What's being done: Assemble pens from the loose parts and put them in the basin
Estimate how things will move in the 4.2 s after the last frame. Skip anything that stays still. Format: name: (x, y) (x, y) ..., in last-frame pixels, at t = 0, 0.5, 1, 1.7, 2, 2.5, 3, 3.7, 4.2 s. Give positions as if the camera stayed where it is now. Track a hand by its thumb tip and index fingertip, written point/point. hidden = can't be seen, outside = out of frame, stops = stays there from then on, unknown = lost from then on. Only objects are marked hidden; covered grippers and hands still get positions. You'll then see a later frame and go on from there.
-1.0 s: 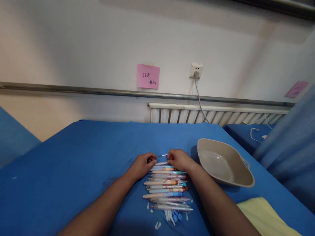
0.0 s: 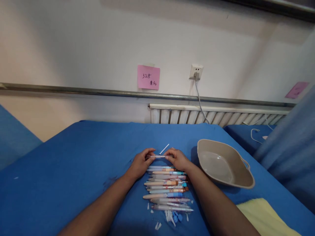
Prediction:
translucent white pen: (159, 157) (159, 155) (158, 155) (147, 152) (151, 154) stops
white pen refill: hidden hidden hidden (158, 153) (161, 154) (162, 153) (162, 154) stops
left hand: (155, 157)/(155, 150) (154, 154)/(154, 149) (155, 156)/(154, 150) (144, 149)/(144, 152) (148, 152)/(148, 154) (150, 153)/(150, 153) (148, 151)/(148, 152) (152, 157)/(152, 157) (150, 161)/(149, 153)
right hand: (166, 157)/(163, 157) (166, 156)/(165, 157) (166, 156)/(165, 157) (172, 152)/(171, 152) (172, 152)/(172, 151) (168, 157)/(165, 151) (168, 156)/(167, 156) (171, 153)/(171, 150) (176, 155)/(180, 152)

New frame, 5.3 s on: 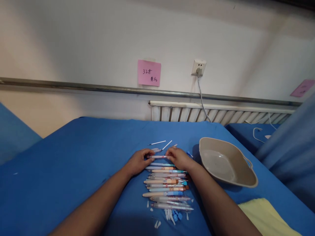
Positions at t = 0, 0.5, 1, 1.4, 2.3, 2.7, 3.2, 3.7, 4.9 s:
lilac pen: (159, 157) (157, 155) (158, 155) (158, 155) (157, 154) (157, 154) (146, 149) (154, 156) (146, 151)
white pen refill: hidden hidden hidden hidden hidden hidden (156, 149) (164, 155) (163, 150)
left hand: (154, 160)/(156, 156) (155, 158)/(158, 154) (154, 156)/(156, 153) (152, 152)/(154, 152) (154, 156)/(154, 147) (154, 156)/(154, 148) (145, 151)/(146, 150) (155, 157)/(158, 156) (148, 153)/(149, 151)
right hand: (168, 157)/(167, 157) (165, 156)/(163, 157) (165, 156)/(163, 157) (164, 156)/(163, 157) (165, 155)/(164, 158) (165, 155)/(164, 157) (167, 153)/(168, 155) (166, 150)/(166, 151) (171, 151)/(170, 151)

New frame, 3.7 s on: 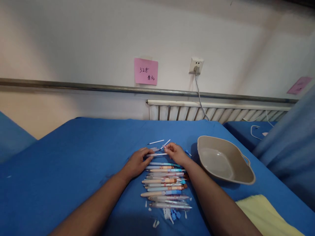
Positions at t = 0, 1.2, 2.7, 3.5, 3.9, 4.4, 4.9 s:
lilac pen: (152, 155) (144, 151) hidden hidden hidden hidden hidden
light blue pen: (160, 164) (160, 164) (157, 157) (155, 157) (157, 157) (154, 155) (148, 152)
blue and orange pen: (159, 167) (159, 167) (159, 167) (159, 167) (159, 167) (158, 162) (158, 156)
left hand: (153, 157)/(156, 155) (146, 153)/(147, 151) (152, 155)/(155, 156) (153, 158)/(155, 149) (153, 157)/(156, 150) (150, 157)/(153, 155) (145, 155)/(148, 153)
right hand: (165, 150)/(164, 150) (170, 150)/(169, 150) (162, 159)/(163, 159) (163, 159)/(164, 159) (163, 159)/(164, 158) (167, 157)/(166, 157) (169, 155)/(169, 154)

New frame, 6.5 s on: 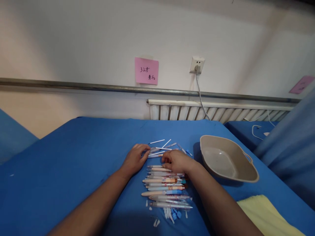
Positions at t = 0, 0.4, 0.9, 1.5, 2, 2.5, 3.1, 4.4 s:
peach pen with teal top: (162, 168) (163, 168) (160, 161) (159, 157) (158, 156) (157, 156) (159, 156) hidden
left hand: (150, 151)/(151, 151) (150, 152)/(152, 151) (150, 152)/(152, 151) (155, 156)/(157, 156) (155, 157)/(157, 147) (151, 152)/(154, 149) (148, 150)/(150, 145) (155, 161)/(158, 155)
right hand: (165, 167)/(163, 165) (166, 165)/(162, 164) (164, 163)/(163, 163) (161, 159)/(161, 160) (162, 158)/(162, 158) (163, 157)/(164, 157) (168, 152)/(168, 152) (166, 168)/(165, 164)

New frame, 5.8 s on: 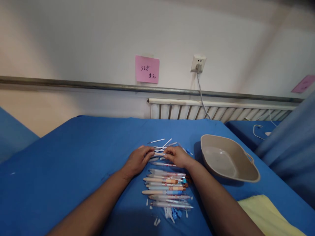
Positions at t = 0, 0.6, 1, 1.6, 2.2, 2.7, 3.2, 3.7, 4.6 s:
peach patterned pen: (159, 154) (159, 155) (156, 152) (152, 151) (154, 151) (152, 147) (156, 156) hidden hidden
white pen refill: hidden hidden hidden (175, 158) (166, 162) stops
clear pen with pink print: (163, 164) (163, 164) (163, 164) (163, 164) (163, 164) (163, 164) (163, 164) (158, 162) (157, 154)
left hand: (154, 154)/(156, 152) (154, 155)/(157, 149) (153, 154)/(156, 151) (152, 151)/(151, 153) (151, 151)/(152, 151) (148, 150)/(150, 149) (150, 153)/(153, 151) (150, 153)/(152, 151) (156, 157)/(158, 147)
right hand: (164, 157)/(164, 157) (164, 157)/(163, 157) (165, 156)/(164, 156) (169, 142)/(167, 146) (179, 133)/(177, 133) (171, 145)/(169, 143) (166, 159)/(165, 159) (165, 166)/(164, 165) (163, 157)/(164, 155)

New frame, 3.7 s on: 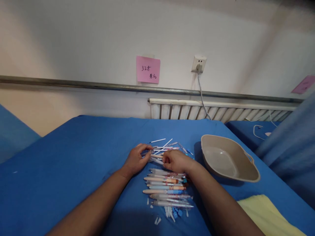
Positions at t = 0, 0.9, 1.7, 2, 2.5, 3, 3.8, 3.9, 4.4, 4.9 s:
clear pen with pink print: (159, 161) (158, 154) (160, 154) (144, 150) (141, 148) (148, 151) (154, 153) (151, 154) (143, 159) hidden
left hand: (151, 152)/(153, 150) (157, 157)/(158, 147) (156, 156)/(157, 148) (148, 149)/(147, 144) (142, 143)/(141, 143) (149, 148)/(149, 147) (155, 158)/(159, 154) (153, 155)/(155, 150) (139, 175)/(141, 176) (153, 163)/(154, 162)
right hand: (165, 166)/(164, 165) (163, 156)/(165, 155) (164, 157)/(165, 155) (169, 155)/(171, 152) (170, 155)/(172, 155) (167, 160)/(166, 160) (170, 153)/(171, 154) (168, 153)/(169, 154) (167, 151)/(167, 153) (167, 151)/(167, 153)

